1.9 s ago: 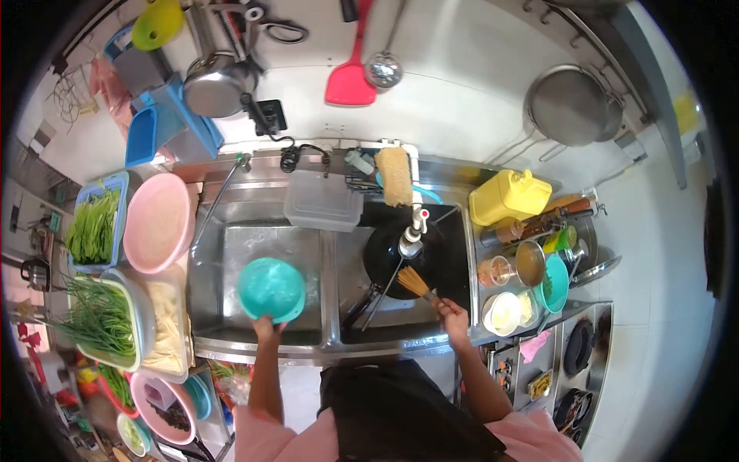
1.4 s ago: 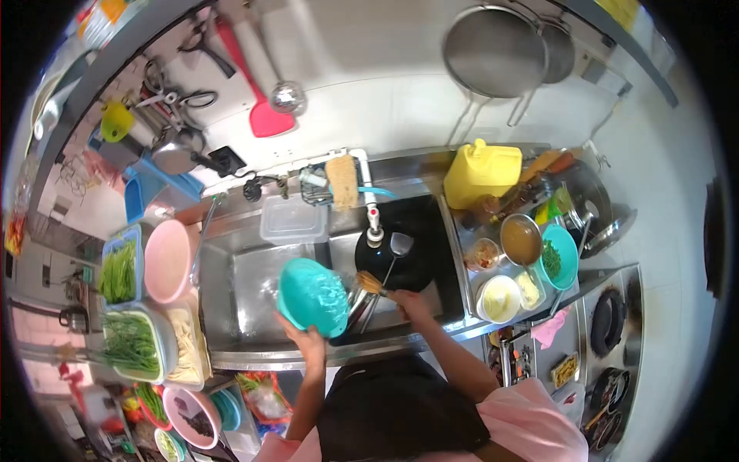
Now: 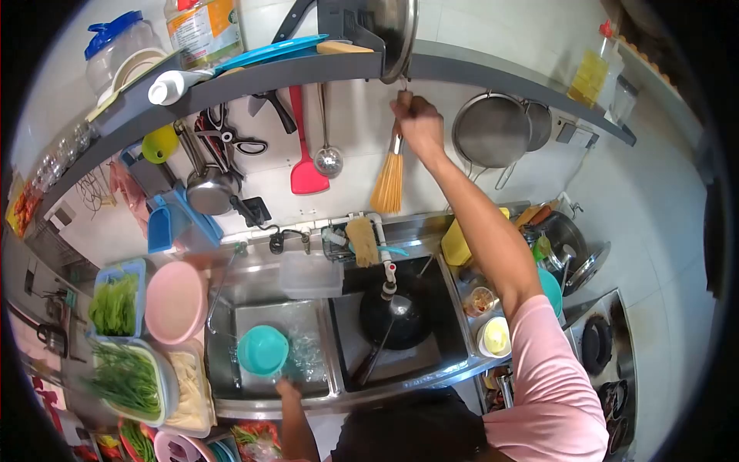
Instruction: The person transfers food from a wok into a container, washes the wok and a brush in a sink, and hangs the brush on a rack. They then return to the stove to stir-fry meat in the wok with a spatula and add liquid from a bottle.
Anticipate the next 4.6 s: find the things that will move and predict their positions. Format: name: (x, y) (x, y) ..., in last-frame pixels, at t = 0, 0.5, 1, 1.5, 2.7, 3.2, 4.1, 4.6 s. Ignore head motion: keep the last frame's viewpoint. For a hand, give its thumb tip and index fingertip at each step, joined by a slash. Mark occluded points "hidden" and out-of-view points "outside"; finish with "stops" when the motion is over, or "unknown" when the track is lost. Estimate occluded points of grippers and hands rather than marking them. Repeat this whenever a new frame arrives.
bamboo wok brush: (393, 162) (396, 142) (407, 151) (390, 147) stops
black wok with red handle: (395, 314) (395, 314) (395, 314) (399, 315) (396, 315) (396, 318) (425, 332) (454, 347)
long metal wok spatula: (388, 333) (388, 333) (388, 333) (388, 333) (417, 309) (433, 307) (442, 326) (476, 349)
left hand: (283, 372)/(281, 371) (293, 377)/(281, 375) (326, 354)/(321, 346) (368, 365)/(364, 365) (362, 369)/(358, 367) (368, 372)/(366, 371) (392, 395)/(386, 395) (431, 452)/(426, 445)
right hand: (395, 106)/(403, 111) (388, 87)/(404, 89) (385, 105)/(411, 97) (402, 357)/(400, 358) (436, 318)/(429, 313) (458, 312)/(457, 310) (488, 348)/(478, 334) (545, 393)/(542, 384)

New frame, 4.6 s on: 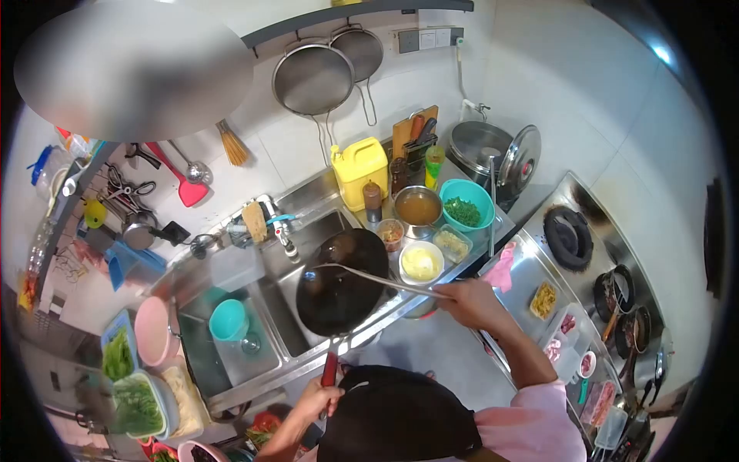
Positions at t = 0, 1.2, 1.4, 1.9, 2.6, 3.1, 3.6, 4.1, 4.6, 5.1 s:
black wok with red handle: (342, 282) (577, 224) stops
long metal wok spatula: (375, 278) (567, 248) (577, 241) (577, 241) (577, 241) (577, 241) (577, 241) hidden hidden hidden
clear takeaway container of stir-fry: (543, 300) (543, 300) (543, 300) (543, 300) (535, 306) (513, 377) outside outside outside outside
left hand: (343, 393)/(338, 387) (556, 264)/(555, 264) (559, 260)/(558, 260) (531, 278)/(530, 280) (536, 285)/(536, 286) (516, 357)/(518, 356) (548, 455)/(549, 456) outside outside outside
right hand: (445, 303)/(438, 293) (580, 272)/(575, 268) (563, 320)/(559, 319) (542, 330)/(539, 331) (535, 325)/(536, 326) (515, 399)/(515, 401) outside outside outside unknown

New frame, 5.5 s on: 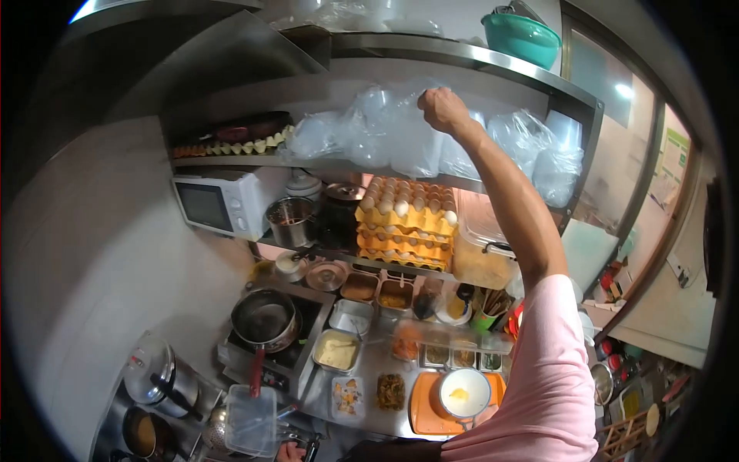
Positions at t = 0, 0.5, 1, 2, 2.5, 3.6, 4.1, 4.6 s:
clear takeaway container lid: hidden hidden hidden (470, 147) (384, 429) (392, 389) stops
left hand: (291, 443)/(294, 444) (303, 456)/(302, 454) (315, 459)/(316, 458) (339, 421)/(342, 419) (375, 420)/(375, 416) (378, 394)/(376, 378) (391, 391)/(383, 375) (397, 392)/(388, 370)
right hand: (432, 106)/(424, 106) (426, 109)/(424, 110) (425, 110)/(425, 109) (493, 153)/(489, 141) (406, 430)/(403, 417) (409, 402)/(413, 385) (404, 401)/(410, 380) (402, 399)/(408, 370)

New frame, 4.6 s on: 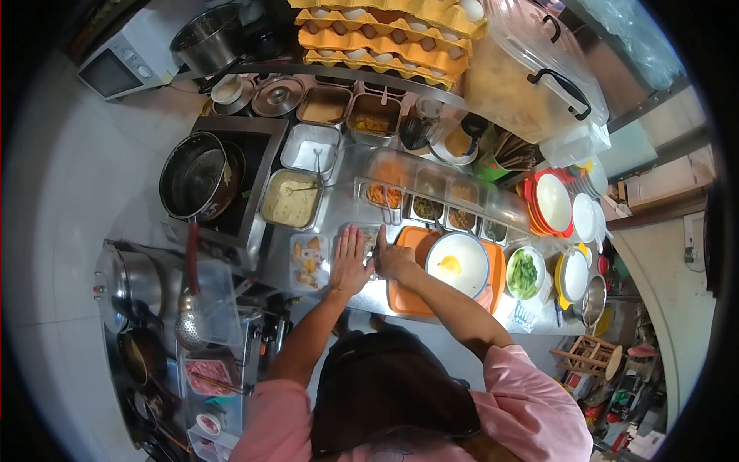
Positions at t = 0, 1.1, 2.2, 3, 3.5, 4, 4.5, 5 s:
left hand: (372, 261)/(359, 230) (394, 271)/(384, 238) (332, 367)/(319, 354) (368, 401)/(364, 397) (402, 438)/(403, 433) outside outside outside
right hand: (378, 271)/(387, 227) (389, 251)/(393, 226) (343, 263)/(340, 238) (343, 264)/(340, 240) (324, 357)/(311, 344) (361, 437)/(346, 425) outside/(234, 449) (223, 456)/(224, 440)

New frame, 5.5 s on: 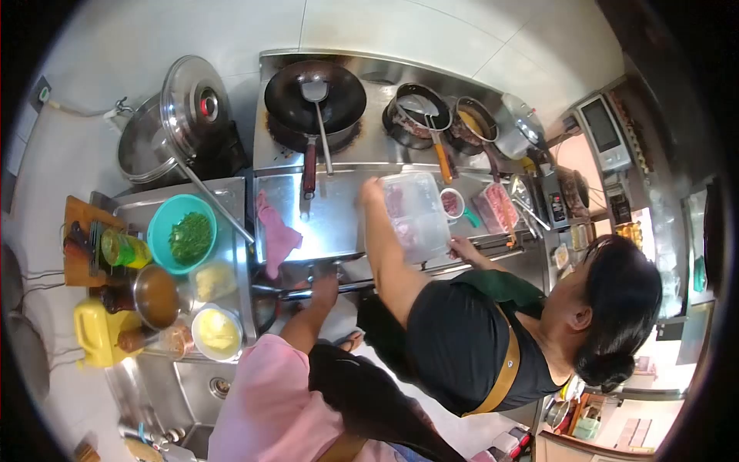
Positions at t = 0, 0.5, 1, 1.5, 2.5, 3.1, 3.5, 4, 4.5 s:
mesh skimmer with wooden handle: (431, 129) (431, 129) (431, 129) (431, 129) (430, 104) (200, 385) (237, 395) (230, 404) (231, 409)
left hand: (332, 285)/(331, 281) (330, 284)/(331, 281) (330, 284)/(330, 283) (328, 285)/(329, 282) (307, 345)/(298, 341) outside outside outside outside
right hand: (412, 248)/(408, 247) (410, 262)/(387, 243) (397, 339)/(396, 330) (420, 262)/(421, 257) (457, 158)/(446, 150) (264, 389)/(260, 382) (267, 417)/(257, 406) (260, 426)/(249, 419) (260, 403)/(247, 397)

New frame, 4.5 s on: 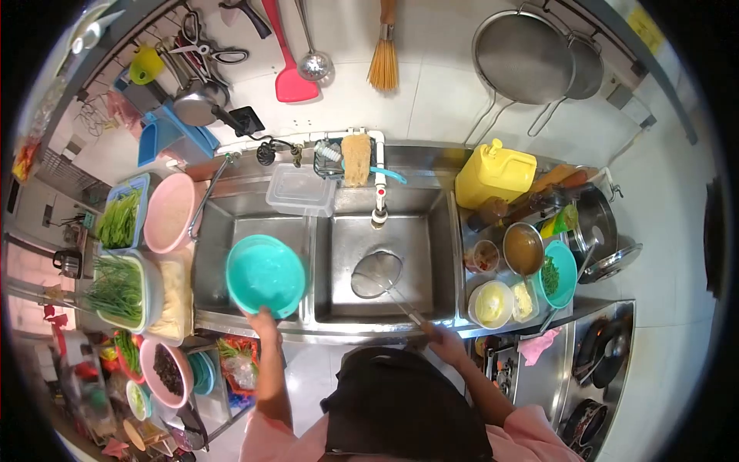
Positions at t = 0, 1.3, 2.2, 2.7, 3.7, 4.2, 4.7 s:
teal plastic water bowl: (266, 276) (240, 274) (278, 262) stops
mesh skimmer with wooden handle: (393, 291) (365, 259) (387, 294) (459, 176) (426, 93) (415, 102) (493, 132)
left hand: (267, 307)/(242, 297) (250, 309)/(217, 292) (439, 301)/(449, 273) (479, 112)/(479, 118) outside (439, 21)/(416, 4) (555, 324)/(565, 299)
right hand: (432, 342)/(434, 327) (396, 298)/(398, 291) (438, 286)/(437, 272) (539, 334)/(537, 323) (522, 397)/(524, 390) (525, 407)/(527, 400) (585, 376)/(584, 376)

